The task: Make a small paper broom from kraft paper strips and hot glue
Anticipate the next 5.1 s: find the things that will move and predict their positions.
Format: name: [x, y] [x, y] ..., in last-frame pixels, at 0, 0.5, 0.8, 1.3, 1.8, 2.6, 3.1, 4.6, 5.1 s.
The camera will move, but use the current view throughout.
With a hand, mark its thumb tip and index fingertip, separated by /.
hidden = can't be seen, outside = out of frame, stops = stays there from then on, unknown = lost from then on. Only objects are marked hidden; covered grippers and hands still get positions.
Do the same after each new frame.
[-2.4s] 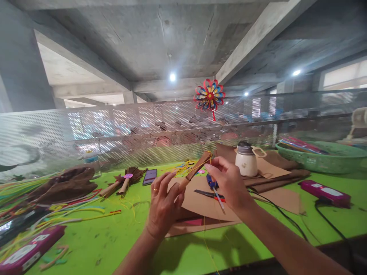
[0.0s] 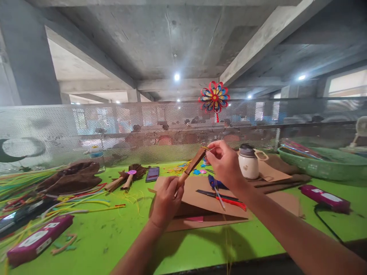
brown paper broom with kraft handle: [186, 174] [186, 173] [183, 170] [184, 172] [176, 169] [168, 173] [171, 174] [169, 180] [168, 180]
thin yellow string: [224, 206] [232, 176] [214, 184] [214, 210] [199, 232] [191, 243] [198, 239] [209, 242] [210, 252]
left hand: [180, 185]/[183, 182] [181, 185]/[184, 184] [180, 184]/[181, 186] [181, 185]/[183, 187] [178, 180]/[179, 187] [172, 175]/[177, 179] [172, 177]/[178, 177] [172, 177]/[173, 178] [171, 176]/[173, 179]
right hand: [206, 153]/[208, 150] [217, 141]/[216, 139] [226, 221]/[214, 216] [200, 152]/[202, 149] [184, 201]/[185, 207] [173, 197]/[175, 192] [172, 200]/[178, 209] [180, 206]/[180, 200] [174, 204]/[174, 210]

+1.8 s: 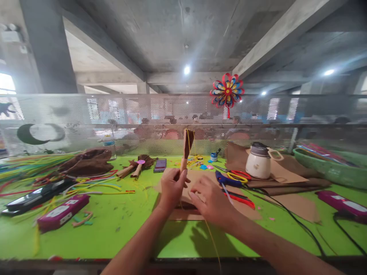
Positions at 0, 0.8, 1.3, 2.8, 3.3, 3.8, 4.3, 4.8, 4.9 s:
brown paper broom with kraft handle: [185, 160] [177, 164] [179, 165] [177, 171] [176, 171] [178, 168] stops
thin yellow string: [206, 223] [197, 232] [204, 230] [215, 234] [216, 243] [211, 231] [214, 237] stops
left hand: [187, 171]/[187, 178] [181, 167]/[185, 171] [180, 169]/[186, 169] [181, 168]/[181, 170] [180, 167]/[181, 171] [183, 168]/[185, 171] [184, 170]/[185, 171] [177, 167]/[185, 171] [176, 166]/[184, 170]
right hand: [192, 192]/[193, 198] [182, 187]/[182, 183] [180, 190]/[185, 200] [187, 197]/[187, 191] [181, 195]/[181, 200] [189, 191]/[182, 197] [187, 193]/[179, 201] [187, 194]/[183, 202] [187, 193]/[184, 202]

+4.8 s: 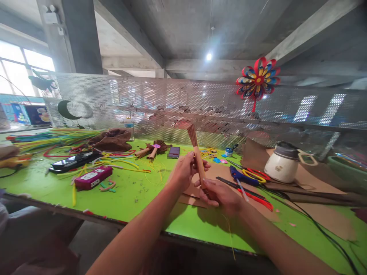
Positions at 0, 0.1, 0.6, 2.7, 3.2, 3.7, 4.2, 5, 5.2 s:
brown paper broom with kraft handle: [198, 155] [197, 154] [195, 158] [189, 178] [190, 179] [189, 179] [190, 179] [185, 178] [186, 178]
thin yellow string: [229, 225] [229, 223] [227, 221] hidden hidden hidden hidden [222, 182] [223, 181]
left hand: [195, 152]/[201, 158] [193, 152]/[200, 157] [170, 146]/[171, 148] [203, 180]/[196, 182] [205, 180]/[197, 182] [202, 182]/[198, 183] [202, 183]/[200, 181] [201, 179]/[197, 181] [201, 179]/[198, 180]
right hand: [203, 179]/[197, 186] [204, 179]/[198, 186] [209, 179]/[212, 186] [211, 185]/[209, 184] [213, 181]/[211, 183] [219, 177]/[220, 181] [224, 198]/[223, 194] [233, 195]/[231, 198] [233, 196]/[232, 199]

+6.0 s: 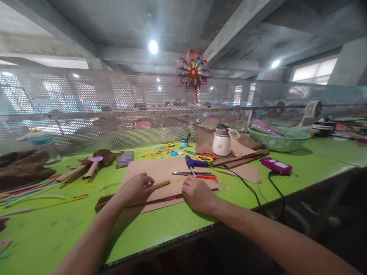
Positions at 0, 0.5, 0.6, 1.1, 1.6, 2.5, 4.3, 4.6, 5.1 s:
left hand: [154, 185]/[153, 188] [153, 188]/[153, 188] [153, 188]/[153, 189] [157, 188]/[156, 185] [157, 177]/[153, 185] [159, 189]/[157, 190] [160, 186]/[159, 186] [160, 185]/[158, 189] [159, 188]/[157, 191]
right hand: [184, 191]/[185, 195] [184, 193]/[186, 198] [184, 193]/[186, 197] [184, 193]/[187, 196] [182, 193]/[186, 196] [204, 145]/[206, 144] [241, 146]/[246, 150] [226, 154]/[231, 157] [203, 150]/[207, 153]

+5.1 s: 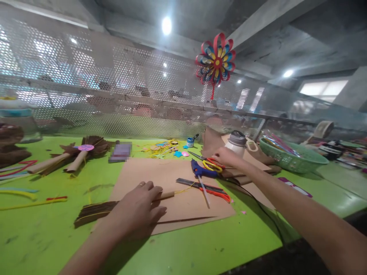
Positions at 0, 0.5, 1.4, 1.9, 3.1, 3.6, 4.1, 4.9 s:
brown paper broom with kraft handle: [127, 205] [126, 206] [122, 208] [125, 207] [130, 209] [128, 197] [128, 195] [123, 188]
large kraft paper sheet: [166, 189] [166, 189] [166, 189] [166, 189] [168, 187] [167, 179] stops
left hand: [163, 204]/[159, 205] [161, 205]/[157, 205] [163, 205]/[159, 208] [162, 210]/[161, 201] [151, 225]/[171, 198] [148, 207]/[164, 188] [153, 196]/[160, 193] unknown
right hand: [213, 157]/[216, 160] [200, 155]/[200, 152] [218, 151]/[217, 153] [216, 151]/[211, 146] [192, 219]/[190, 219] [198, 198]/[194, 203] [191, 209]/[184, 191] [194, 194]/[188, 193]

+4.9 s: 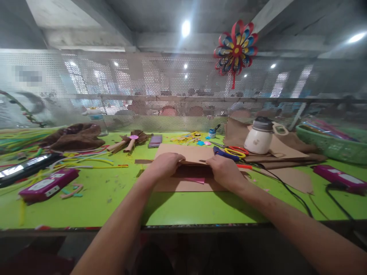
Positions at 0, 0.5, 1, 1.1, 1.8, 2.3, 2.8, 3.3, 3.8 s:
brown paper broom with kraft handle: [160, 157] [157, 152] [165, 164] stops
yellow-handled scissors: [232, 152] [232, 152] [232, 152] [232, 152] [232, 152] [232, 152] [228, 148] [228, 146] [227, 143]
right hand: [213, 167]/[208, 167] [215, 161]/[211, 164] [216, 173]/[210, 174] [215, 175]/[209, 176] [200, 175]/[206, 176] [242, 152]/[242, 153] [241, 155]/[231, 148] [241, 151]/[234, 148] [238, 147]/[233, 146]

